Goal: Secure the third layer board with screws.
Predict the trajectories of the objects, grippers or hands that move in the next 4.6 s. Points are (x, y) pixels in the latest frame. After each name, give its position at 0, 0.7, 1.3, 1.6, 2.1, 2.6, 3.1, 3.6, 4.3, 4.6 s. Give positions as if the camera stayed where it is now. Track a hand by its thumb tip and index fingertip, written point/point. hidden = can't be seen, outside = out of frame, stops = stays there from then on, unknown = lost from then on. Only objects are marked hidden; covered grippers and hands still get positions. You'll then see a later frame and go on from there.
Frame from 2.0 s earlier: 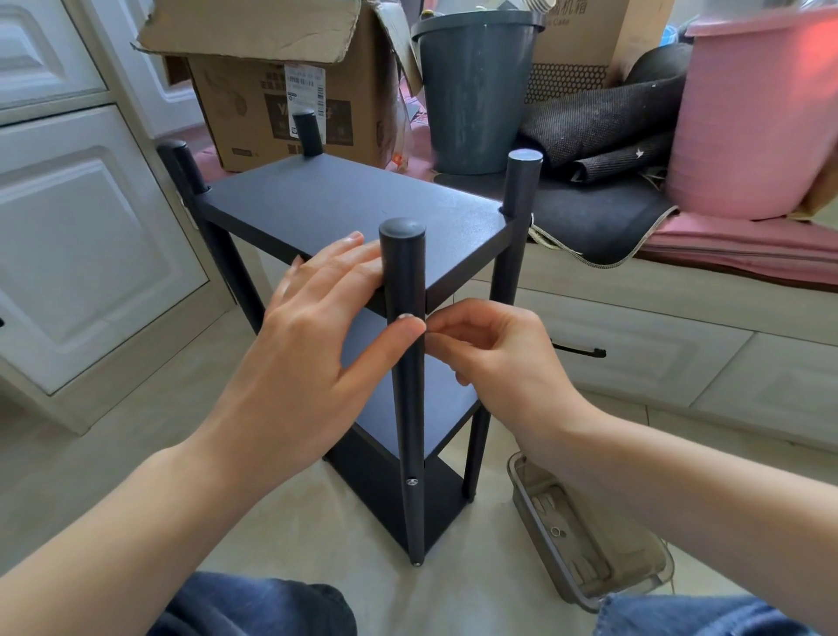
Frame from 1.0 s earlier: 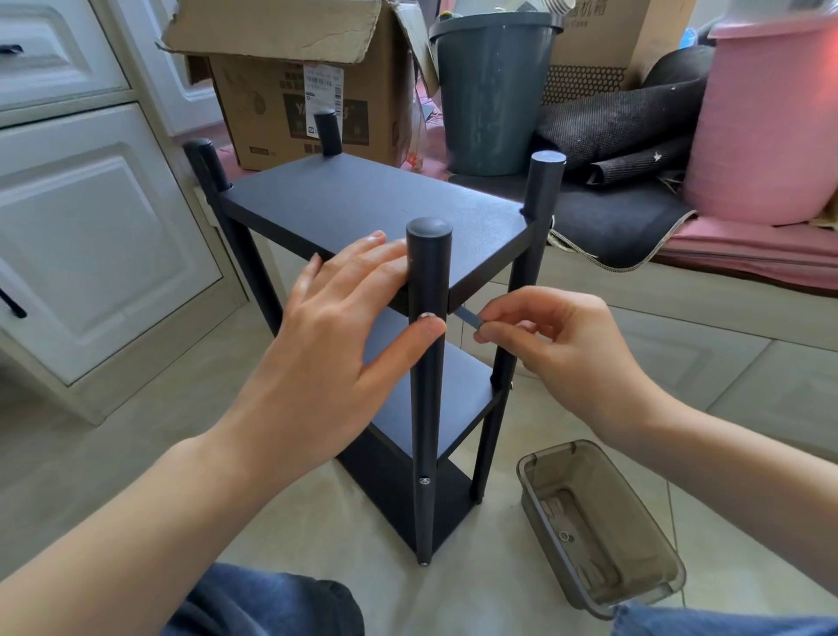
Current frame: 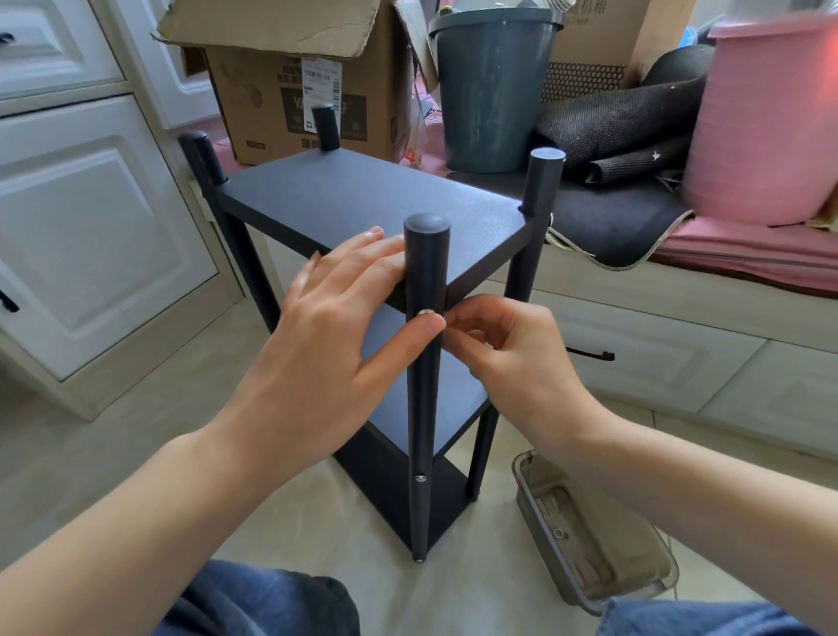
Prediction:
black three-tier shelf rack: (406, 308) (401, 306) (405, 308) (405, 310) (403, 301) (412, 312) (414, 314) (427, 293) (416, 299) (405, 304)
small silver open-end wrench: hidden hidden (508, 290) (582, 233) (567, 238) (563, 251) (531, 255) (512, 274) (481, 306) (447, 312)
left hand: (430, 306)/(427, 253) (431, 308)/(426, 254) (434, 311)/(429, 259) (463, 326)/(430, 258) (442, 324)/(425, 245) (390, 292)/(332, 173) (334, 250)/(295, 214) (491, 326)/(455, 223) (446, 284)/(425, 249) (425, 294)/(415, 245)
right hand: (432, 331)/(431, 328) (428, 327)/(418, 317) (512, 311)/(511, 309) (571, 258)/(564, 254) (557, 260)/(546, 260) (553, 276)/(538, 276) (528, 280)/(514, 282) (519, 297)/(511, 300) (500, 321)/(488, 326) (466, 325)/(454, 330)

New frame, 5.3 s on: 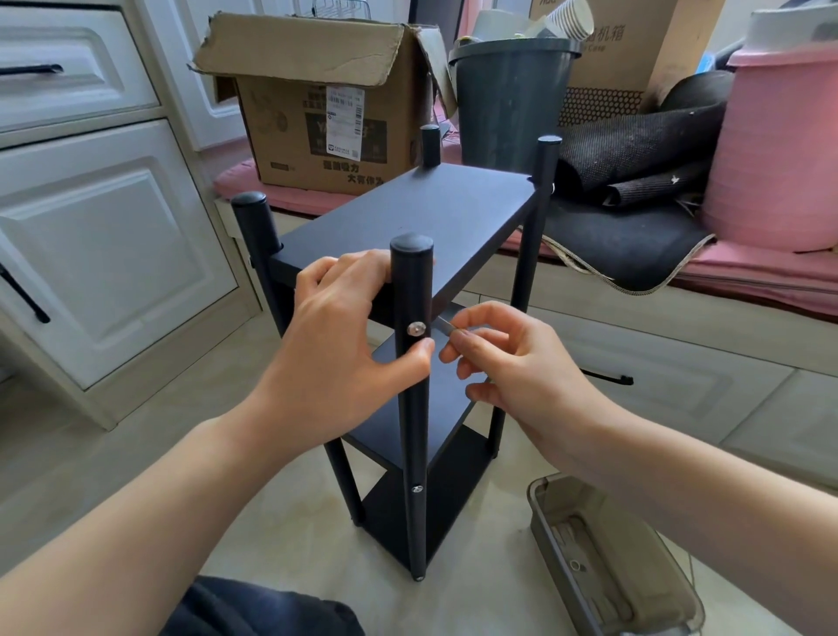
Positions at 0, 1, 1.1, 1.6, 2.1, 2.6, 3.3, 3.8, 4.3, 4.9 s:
small silver open-end wrench: (446, 328) (430, 329) (429, 332) (432, 337) (435, 341) (445, 334) (443, 336) (442, 326) (436, 330) (435, 328)
right hand: (454, 330)/(443, 330) (442, 331)/(433, 329) (438, 338)/(428, 333) (414, 349)/(401, 340) (444, 358)/(439, 355) (460, 351)/(456, 351) (456, 352)/(449, 350) (454, 334)/(445, 334) (442, 337)/(437, 336) (422, 336)/(414, 335)

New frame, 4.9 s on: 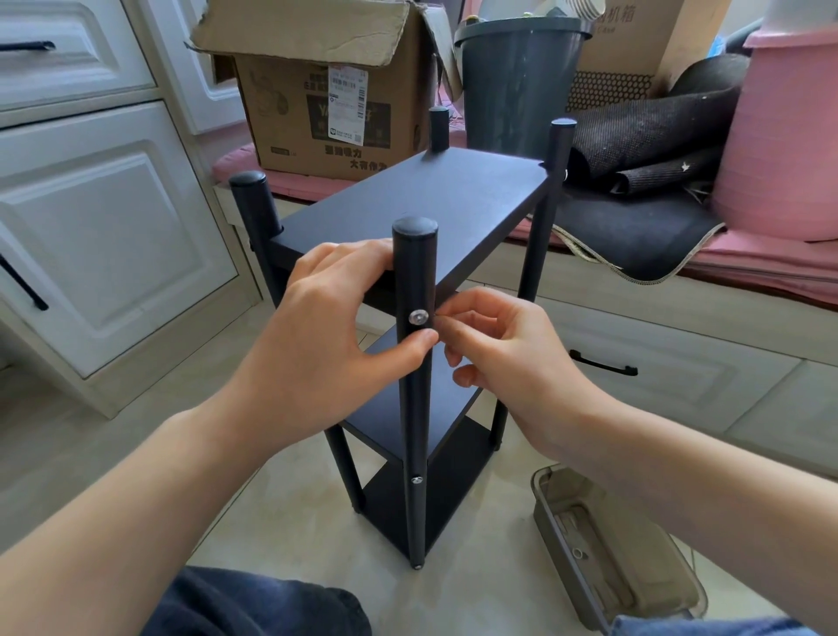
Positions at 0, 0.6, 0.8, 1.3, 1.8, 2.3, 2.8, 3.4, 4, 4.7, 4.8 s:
black three-tier shelf rack: (415, 325) (413, 323) (413, 324) (413, 325) (411, 324) (417, 324) (427, 331) (462, 321) (517, 315) (513, 338) (512, 337)
small silver open-end wrench: (447, 315) (446, 314) (447, 312) (453, 318) (458, 324) (463, 330) (501, 361) hidden hidden (645, 331) (619, 335)
left hand: (434, 325)/(426, 260) (433, 324)/(428, 264) (434, 326)/(428, 263) (433, 324)/(429, 259) (434, 324)/(426, 261) (443, 318)/(431, 268) (464, 313)/(437, 268) (566, 321)/(514, 280) (572, 321)/(580, 275) (466, 342)/(464, 304) (469, 342)/(467, 319)
right hand: (434, 323)/(426, 322) (450, 323)/(445, 320) (453, 321)/(448, 318) (433, 330)/(431, 326) (420, 332)/(401, 317) (465, 359)/(463, 357) (496, 377)/(494, 396) (504, 345)/(481, 352) (596, 324)/(597, 325) (633, 347)/(626, 362) (615, 357)/(613, 370)

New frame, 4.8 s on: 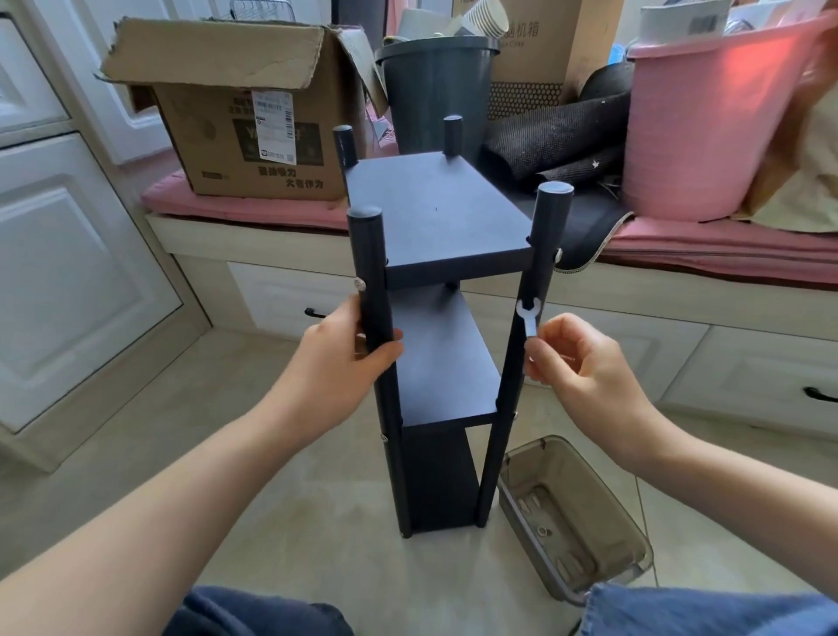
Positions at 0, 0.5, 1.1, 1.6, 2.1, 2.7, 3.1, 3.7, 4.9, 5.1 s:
black three-tier shelf rack: (436, 334) (440, 345) (446, 353) (449, 354) (448, 356) (444, 357) stops
small silver open-end wrench: (529, 321) (454, 446) (455, 466) (444, 468) (450, 470) (432, 466) (441, 464) (435, 462) (437, 473) (438, 462)
left hand: (398, 343)/(393, 322) (417, 420)/(427, 403) (412, 453)/(422, 384) (420, 466)/(442, 390) (421, 466)/(448, 388) (422, 467)/(448, 388) (421, 467)/(447, 390) (421, 467)/(448, 397) stops
right hand: (528, 341)/(528, 353) (466, 457)/(475, 469) (463, 468)/(467, 479) (457, 472)/(457, 482) (455, 481)/(451, 480) (435, 468)/(432, 458) (447, 468)/(441, 463) (437, 462)/(433, 455) (438, 479)/(433, 477) (441, 463)/(435, 457)

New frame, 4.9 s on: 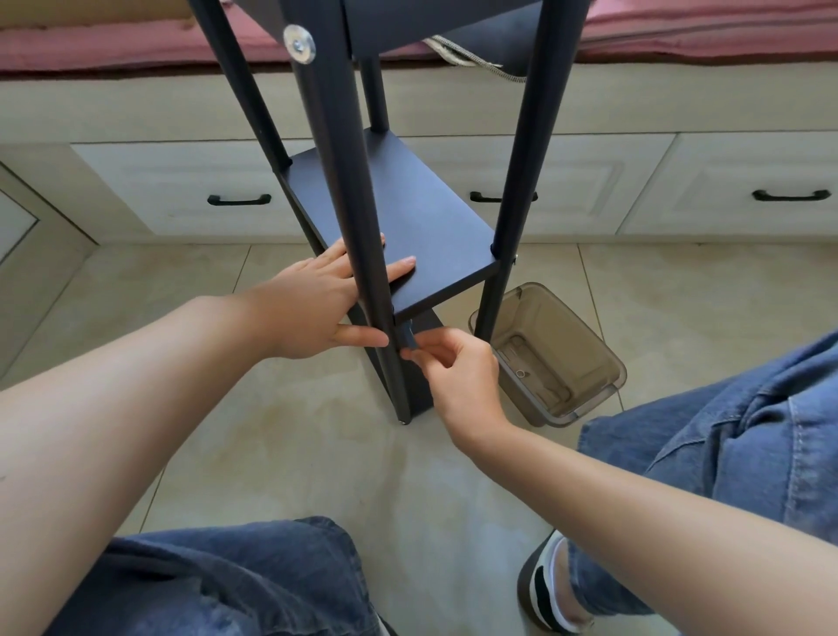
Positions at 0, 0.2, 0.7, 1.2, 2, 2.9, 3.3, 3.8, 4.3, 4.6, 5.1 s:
black three-tier shelf rack: (397, 203) (397, 206) (398, 205) (391, 205) (393, 206) (390, 206) (392, 205) (394, 196) (315, 194) (294, 199) (282, 198)
small silver open-end wrench: (410, 341) (409, 329) hidden hidden (408, 336) hidden hidden (448, 338) (452, 329) (404, 316) (392, 294)
left hand: (394, 338)/(415, 251) (395, 337)/(413, 251) (394, 336)/(413, 247) (390, 336)/(409, 248) (391, 337)/(411, 247) (392, 336)/(411, 248) (389, 336)/(406, 248) (408, 307)/(405, 255) (258, 313)/(263, 265) (193, 279)/(165, 274) (300, 318)/(283, 287)
right hand: (413, 348)/(407, 346) (413, 330)/(404, 325) (409, 321)/(398, 319) (397, 317)/(384, 309) (412, 343)/(406, 335) (400, 321)/(391, 318) (399, 321)/(386, 322) (453, 348)/(450, 350) (465, 331)/(454, 335) (420, 322)/(408, 323) (414, 286)/(419, 298)

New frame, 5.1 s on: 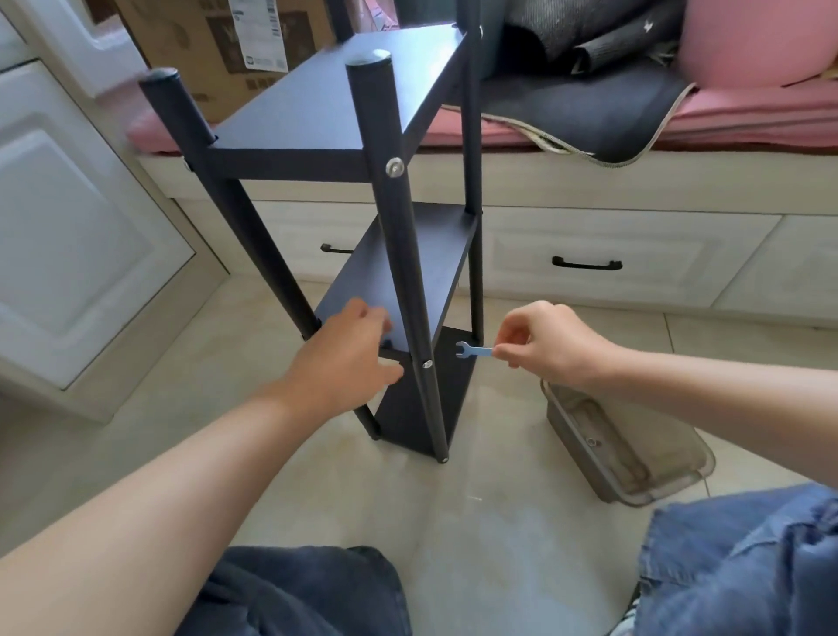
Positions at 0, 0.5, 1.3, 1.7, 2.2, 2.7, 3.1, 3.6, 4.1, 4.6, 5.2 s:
small silver open-end wrench: (477, 350) (459, 372) (451, 382) (451, 385) (449, 383) (449, 383) (452, 382) (455, 382) (458, 381) (450, 384) (447, 386)
left hand: (396, 362)/(385, 334) (435, 359)/(445, 326) (410, 396)/(443, 333) stops
right hand: (497, 345)/(501, 356) (485, 364)/(482, 376) (461, 377)/(458, 384) (460, 381)/(456, 384) (463, 378)/(454, 383) (462, 380)/(453, 385) (449, 393)/(445, 396) (451, 393)/(446, 397) (480, 379)/(468, 380) (465, 380)/(454, 383) (458, 382)/(446, 387)

